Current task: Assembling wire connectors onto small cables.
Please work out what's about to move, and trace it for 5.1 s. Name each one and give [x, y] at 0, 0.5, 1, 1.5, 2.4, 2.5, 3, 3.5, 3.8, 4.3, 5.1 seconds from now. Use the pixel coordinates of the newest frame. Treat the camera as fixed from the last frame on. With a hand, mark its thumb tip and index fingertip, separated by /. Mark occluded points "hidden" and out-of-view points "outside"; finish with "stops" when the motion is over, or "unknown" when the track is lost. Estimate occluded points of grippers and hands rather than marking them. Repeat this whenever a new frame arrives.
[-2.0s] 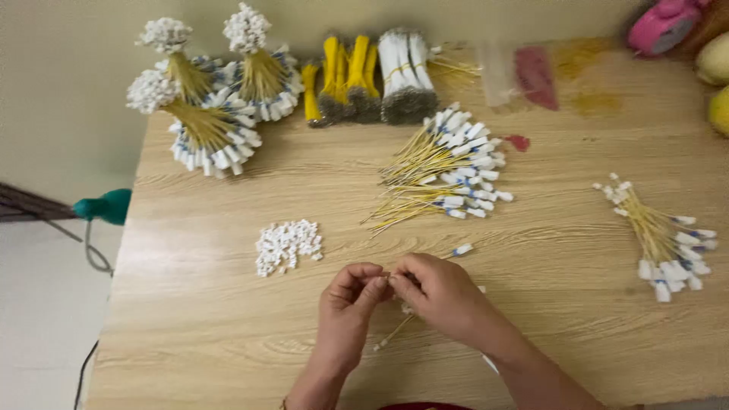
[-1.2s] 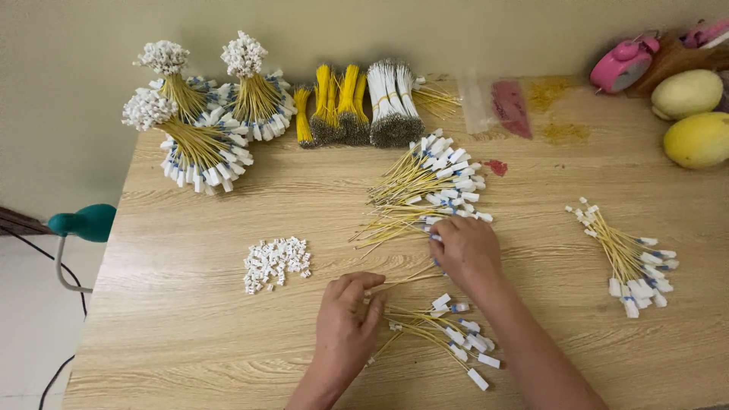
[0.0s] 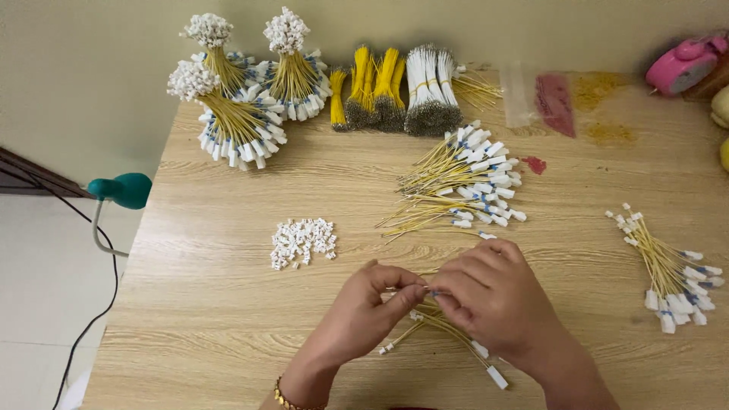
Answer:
yellow cable with white plug: [428, 290] [413, 273] [417, 276] [420, 275] [414, 285] [415, 284] [419, 282] [415, 281] [418, 282] [418, 285] [419, 288]
tiny white connector housing: hidden hidden hidden hidden hidden hidden hidden hidden hidden [338, 270] [381, 285]
left hand: [423, 293]/[423, 291] [388, 284]/[393, 291] [377, 279]/[383, 273] [380, 279]/[386, 274] [375, 282]/[379, 286] [367, 283]/[372, 280] [296, 261]/[290, 261] [303, 265]/[295, 254] [306, 258]/[298, 254] [343, 273]/[341, 275] [372, 289]/[378, 279]
right hand: [440, 294]/[438, 283] [411, 287]/[408, 267] [400, 277]/[401, 273] [401, 277]/[404, 284] [390, 287]/[388, 287] [392, 284]/[390, 286] [392, 281]/[393, 286] [390, 282]/[391, 288] [393, 282]/[392, 289] [391, 284]/[392, 290] [393, 288]/[397, 293]

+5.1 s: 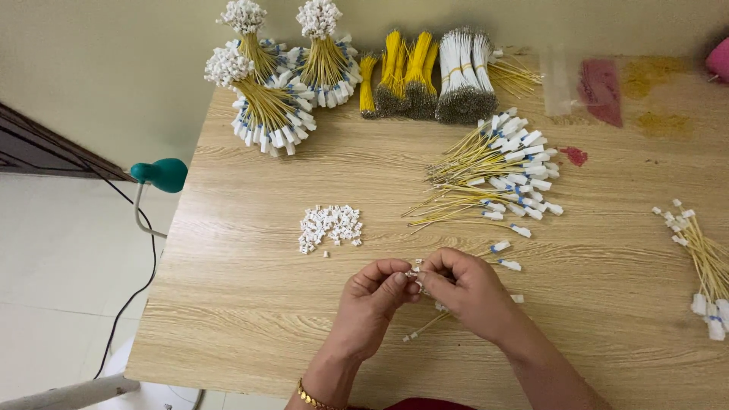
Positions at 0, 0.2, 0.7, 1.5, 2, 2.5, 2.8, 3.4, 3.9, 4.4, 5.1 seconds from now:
yellow cable with white plug: [449, 279] [450, 280] [449, 283] [459, 283] [463, 266] hidden hidden hidden hidden hidden hidden
yellow cable with white plug: [468, 222] [468, 222] [468, 222] [468, 222] [468, 222] [458, 254] [459, 272] [450, 270] stops
tiny white connector housing: [410, 274] [411, 275] [415, 276] [427, 273] hidden hidden hidden hidden hidden hidden hidden
tiny white connector housing: [326, 254] [326, 254] [326, 254] [326, 254] [326, 254] [326, 254] [326, 254] [326, 254] [326, 254] [326, 254] [365, 263]
left hand: [400, 277]/[407, 268] [400, 277]/[408, 270] [406, 280]/[412, 275] [418, 282]/[424, 278] [418, 282]/[421, 273] [457, 265]/[447, 230] [453, 276]/[452, 281] [417, 275]/[421, 271] [410, 272]/[417, 265] [397, 269]/[391, 257] [337, 257]/[335, 256]
right hand: [422, 277]/[426, 283] [422, 277]/[426, 283] [421, 281]/[424, 284] [433, 280]/[434, 286] [507, 233]/[515, 219] [501, 255]/[502, 246] [488, 278]/[490, 263] [427, 272]/[430, 265] [431, 273]/[433, 273] [427, 273]/[427, 268] [427, 273]/[427, 278]

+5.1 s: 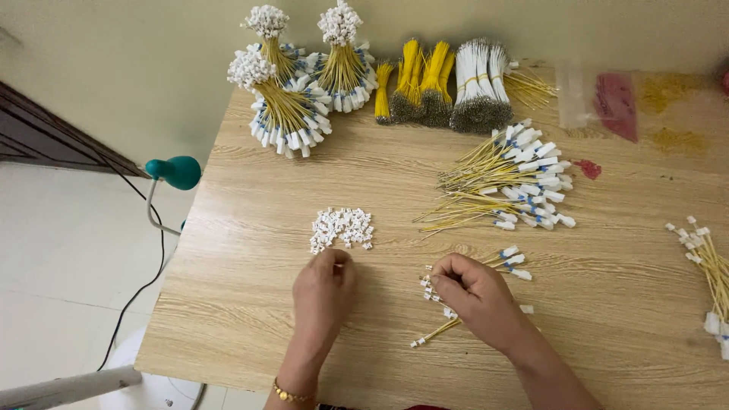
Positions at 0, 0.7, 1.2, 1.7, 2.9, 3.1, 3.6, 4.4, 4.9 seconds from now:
yellow cable with white plug: hidden hidden hidden hidden [455, 223] [462, 222] [458, 269] [449, 273] [451, 278]
tiny white connector housing: [375, 268] [421, 281] [418, 278] [422, 281] hidden hidden hidden hidden hidden
left hand: [346, 261]/[343, 259] [415, 280]/[420, 285] [405, 277]/[417, 269] [409, 280]/[420, 273] [428, 289]/[431, 280] [425, 288]/[425, 271] [464, 270]/[461, 253] [420, 276]/[424, 277] [421, 276]/[425, 277]
right hand: [436, 281]/[436, 286] [430, 285]/[432, 289] [436, 283]/[438, 288] [434, 284]/[437, 292] [477, 242]/[484, 249] [492, 227]/[494, 216] [485, 274]/[485, 258] [433, 276]/[436, 272] [437, 278]/[439, 279]

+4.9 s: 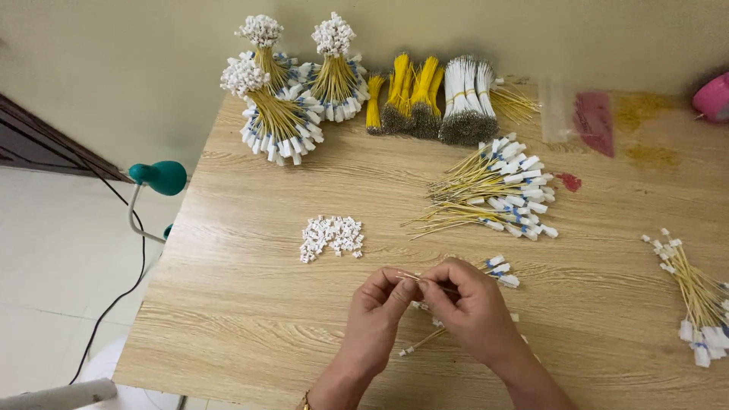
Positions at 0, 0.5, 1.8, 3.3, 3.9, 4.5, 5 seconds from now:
yellow cable with white plug: [440, 286] [446, 292] [446, 294] [450, 300] [453, 317] [461, 281] hidden
left hand: [411, 283]/[414, 285] [405, 286]/[407, 289] [344, 251]/[337, 250] [405, 297]/[411, 291] [409, 310]/[416, 305] [397, 316]/[397, 304] [409, 319]/[411, 304]
right hand: [426, 286]/[428, 287] [424, 290]/[423, 289] [421, 291]/[424, 295] [426, 301]/[433, 296] [429, 315]/[435, 314] [492, 226]/[503, 213] [485, 235]/[489, 221]

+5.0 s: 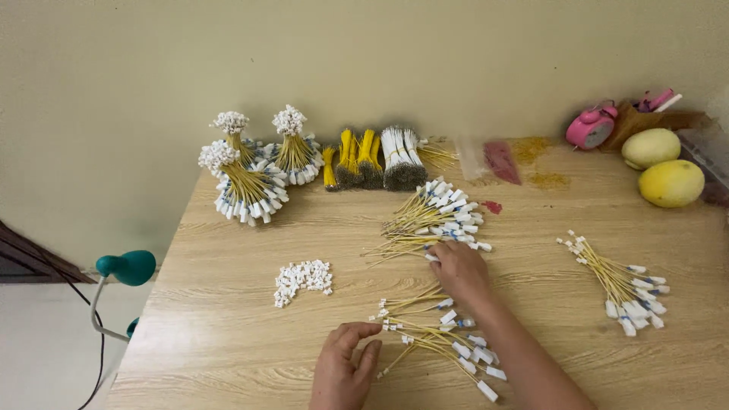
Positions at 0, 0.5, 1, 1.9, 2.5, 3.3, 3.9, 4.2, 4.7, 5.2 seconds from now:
yellow cable with white plug: [404, 253] [404, 288] [392, 288] [395, 307] [397, 310] [398, 314] stops
left hand: [376, 344]/[376, 330] [401, 290]/[395, 265] [349, 306]/[353, 310] [357, 311]/[364, 305] [356, 312]/[360, 307] [272, 303]/[266, 299] [299, 305]/[291, 298] [302, 296]/[296, 298] [331, 306]/[338, 299] [352, 318]/[359, 312]
right hand: [432, 264]/[433, 251] [424, 288]/[422, 278] [426, 284]/[425, 274] [373, 307]/[374, 309] [375, 310]/[376, 313] [377, 316]/[379, 319] [376, 319]/[377, 320] [376, 318]/[379, 321] stops

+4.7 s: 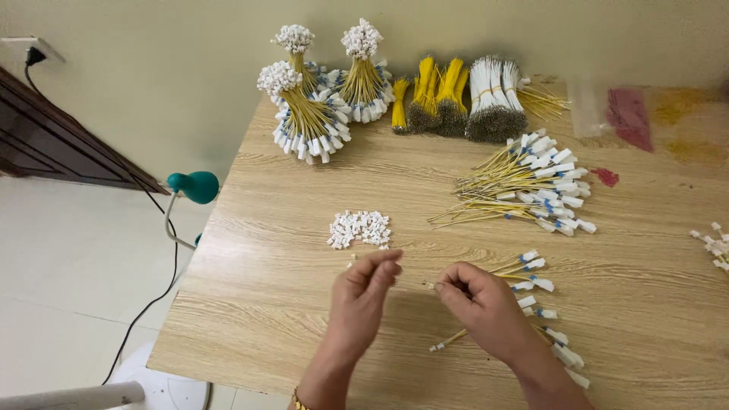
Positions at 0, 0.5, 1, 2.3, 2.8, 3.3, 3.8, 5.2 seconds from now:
yellow cable with white plug: [465, 292] [464, 293] [462, 294] [463, 294] [465, 299] [484, 285] [489, 274] hidden
yellow cable with white plug: hidden hidden hidden hidden hidden hidden [483, 201] [449, 279]
left hand: [391, 267]/[400, 260] [413, 284]/[421, 278] [412, 285]/[417, 274] [424, 291]/[428, 279] [421, 290]/[425, 279] [432, 295]/[434, 285] [435, 305]/[433, 289] [423, 291]/[426, 292]
right hand: [442, 288]/[443, 292] [443, 290]/[446, 298] [442, 293]/[448, 295] [441, 290]/[445, 296] [439, 294]/[443, 302] [463, 273]/[470, 275] [504, 211]/[504, 206] [485, 284]/[477, 269]

